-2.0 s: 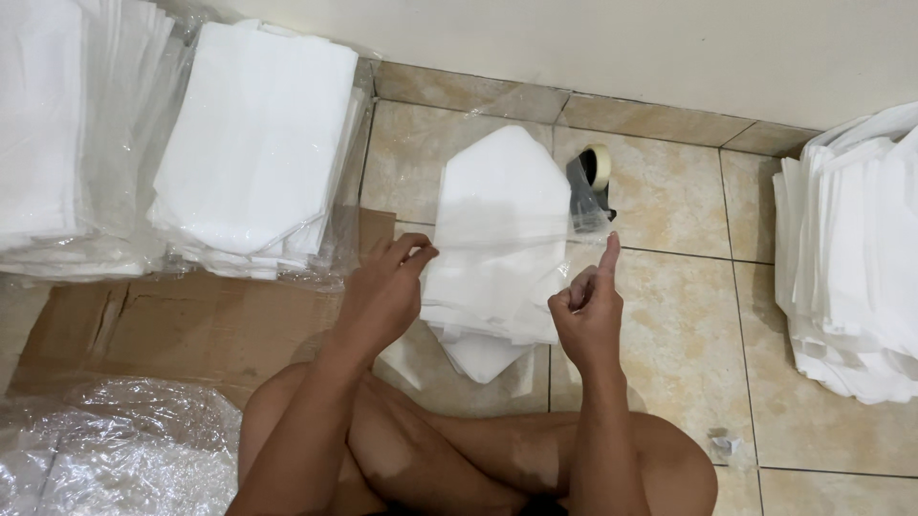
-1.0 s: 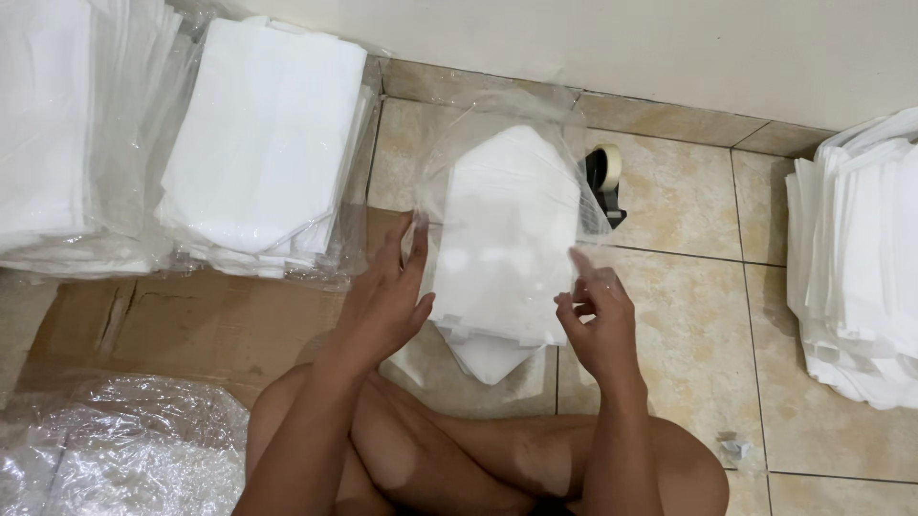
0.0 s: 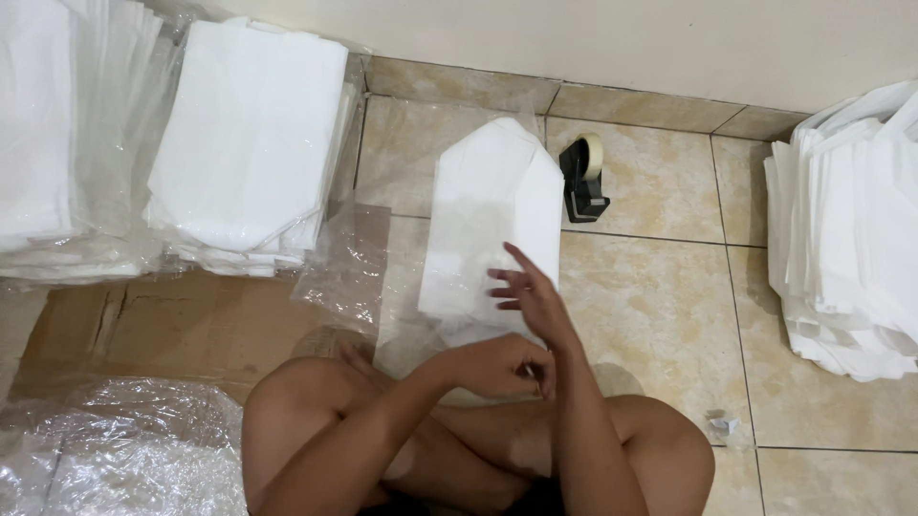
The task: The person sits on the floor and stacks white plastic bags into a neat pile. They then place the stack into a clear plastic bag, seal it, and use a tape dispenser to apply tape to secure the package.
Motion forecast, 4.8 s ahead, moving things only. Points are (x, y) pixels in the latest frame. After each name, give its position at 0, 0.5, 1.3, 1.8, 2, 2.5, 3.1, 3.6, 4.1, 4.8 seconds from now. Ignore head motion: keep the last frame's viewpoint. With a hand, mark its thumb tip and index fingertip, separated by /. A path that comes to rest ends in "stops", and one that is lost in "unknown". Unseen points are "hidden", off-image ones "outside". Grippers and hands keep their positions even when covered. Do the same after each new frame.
stack of white bags: (493, 238) (494, 238) (491, 247) (491, 256) (490, 256) (493, 272) (507, 243) (518, 235) (530, 235) (543, 247)
left hand: (551, 390)/(553, 396) (479, 287)/(465, 259) (468, 256)/(446, 266) (465, 259)/(449, 247) (464, 265)/(455, 253) (476, 253)/(438, 239) (468, 233)/(444, 210) (532, 262)/(486, 243) (551, 310)/(511, 253) (487, 319)/(511, 292)
right hand: (511, 274)/(510, 243) (527, 269)/(551, 265) (521, 282)/(544, 278) (522, 282)/(543, 277) (527, 286)/(532, 278) (532, 286)/(543, 262) (535, 275)/(551, 257) (484, 286)/(528, 237) (490, 283)/(552, 239) (532, 282)/(565, 252)

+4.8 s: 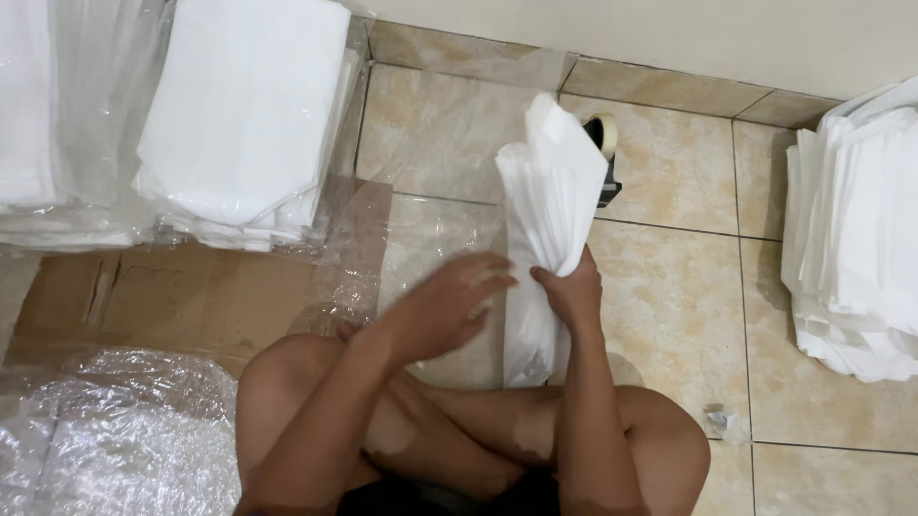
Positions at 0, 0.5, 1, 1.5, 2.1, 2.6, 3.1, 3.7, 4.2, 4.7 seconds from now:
stack of white bags: (548, 234) (574, 232) (614, 235) (517, 306) (531, 278) (522, 190) (520, 224) (575, 236) (541, 241) (525, 246)
clear plastic bag: (438, 186) (434, 184) (452, 136) (480, 154) (508, 150) (513, 148) (518, 176) (587, 221) (546, 246) (522, 246)
left hand: (486, 309)/(512, 282) (376, 285)/(378, 261) (474, 186)/(456, 185) (462, 144)/(402, 128) (514, 145)/(476, 152) (610, 314)/(612, 250) (431, 272)/(414, 271) (524, 385)/(474, 301) (458, 324)/(442, 287) (477, 275)/(483, 296)
right hand: (535, 270)/(571, 240) (554, 272)/(594, 243) (615, 352)/(652, 292) (596, 365)/(557, 305) (566, 333)/(572, 252) (530, 270)/(554, 223) (521, 272)/(515, 254) (570, 240)/(582, 221) (534, 262)/(559, 225) (517, 241)/(567, 213)

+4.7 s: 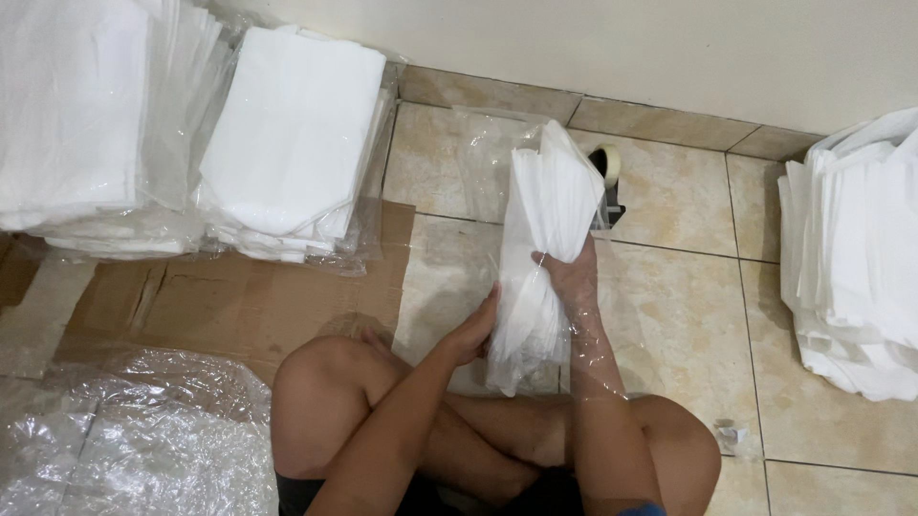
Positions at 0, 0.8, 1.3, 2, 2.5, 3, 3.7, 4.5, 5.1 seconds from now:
stack of white bags: (542, 251) (495, 227) (489, 239) (498, 248) (504, 253) (509, 259) (512, 261) (503, 248) (503, 247)
clear plastic bag: (539, 251) (493, 233) (492, 242) (499, 250) (504, 257) (509, 265) (512, 267) (502, 251) (503, 252)
left hand: (502, 269)/(503, 297) (531, 345)/(476, 312) (529, 336)/(466, 303) (477, 318)/(453, 306) (463, 332)/(441, 313) (470, 369)/(444, 328) (464, 354)/(445, 308) (462, 328)/(438, 306) (456, 336)/(442, 307)
right hand: (534, 248)/(579, 225) (482, 231)/(544, 184) (521, 197)/(542, 193) (522, 286)/(511, 255) (533, 380)/(524, 370) (588, 389)/(596, 386) (580, 352)/(581, 308) (565, 331)/(570, 303) (562, 327)/(573, 303)

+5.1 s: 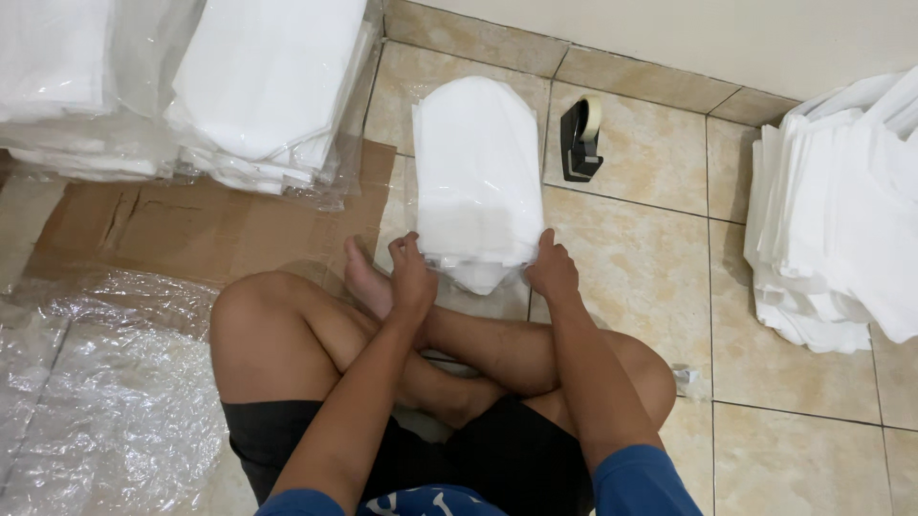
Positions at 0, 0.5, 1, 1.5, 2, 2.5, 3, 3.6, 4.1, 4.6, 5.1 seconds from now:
left hand: (428, 267)/(416, 238) (423, 278)/(411, 241) (430, 268)/(415, 226) (432, 262)/(422, 227) (432, 256)/(423, 222) (434, 264)/(415, 229) (405, 281)/(400, 258) (439, 303)/(435, 286) (431, 298)/(430, 289) (434, 310)/(439, 291) (444, 317)/(444, 297)
right hand: (532, 265)/(544, 244) (546, 266)/(549, 256) (529, 270)/(538, 264) (533, 269)/(539, 264) (544, 264)/(542, 265) (550, 269)/(547, 262) (570, 275)/(567, 249) (519, 306)/(505, 302) (454, 290)/(450, 275) (450, 283)/(449, 284) (488, 300)/(479, 285)

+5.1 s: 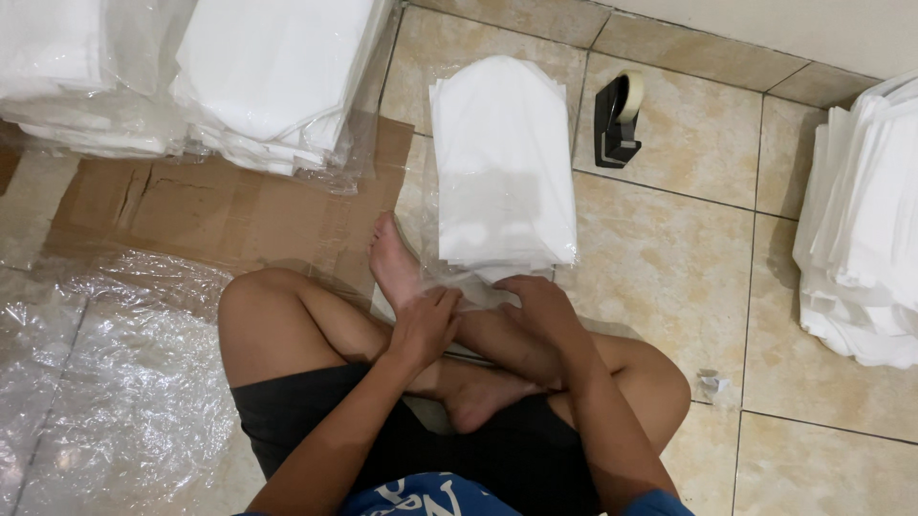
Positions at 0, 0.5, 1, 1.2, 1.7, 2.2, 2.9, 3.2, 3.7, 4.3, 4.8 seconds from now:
left hand: (457, 316)/(458, 295) (459, 315)/(459, 312) (462, 315)/(460, 313) (462, 319)/(458, 318) (464, 320)/(460, 320) (461, 335)/(466, 334) (457, 329)/(463, 308) (460, 326)/(465, 311) (463, 323)/(459, 320) (432, 288)/(452, 273) (425, 310)/(434, 303)
right hand: (504, 304)/(495, 286) (558, 317)/(552, 295) (479, 319)/(472, 303) (480, 316)/(472, 309) (481, 320)/(468, 302) (477, 318)/(470, 315) (474, 326)/(468, 318) (465, 330)/(470, 330) (538, 286)/(541, 280) (581, 301)/(585, 288) (588, 304)/(580, 306)

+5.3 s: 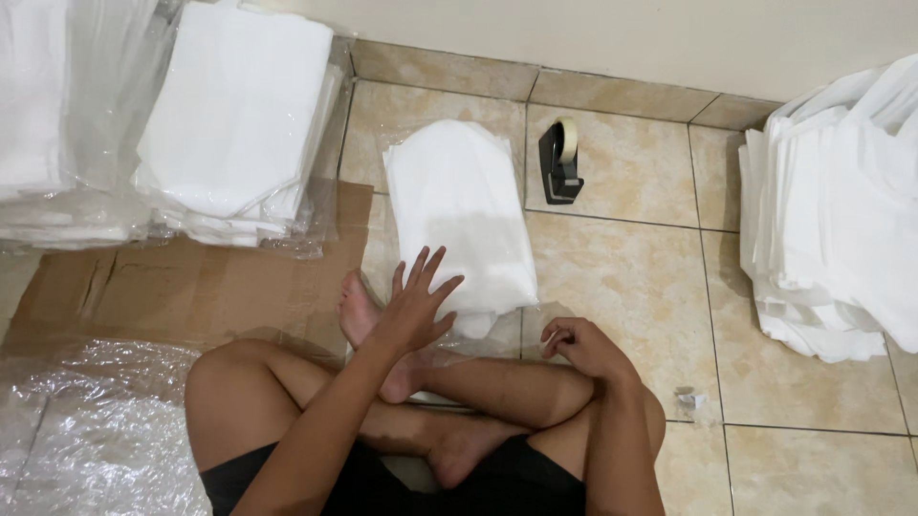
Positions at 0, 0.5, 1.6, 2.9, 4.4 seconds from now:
left hand: (452, 313)/(461, 279) (457, 332)/(462, 283) (451, 320)/(450, 288) (453, 318)/(450, 286) (452, 317)/(448, 295)
right hand: (560, 349)/(539, 345) (568, 252)/(566, 239) (577, 170)/(572, 176) (582, 176)/(586, 182) (601, 240)/(600, 233)

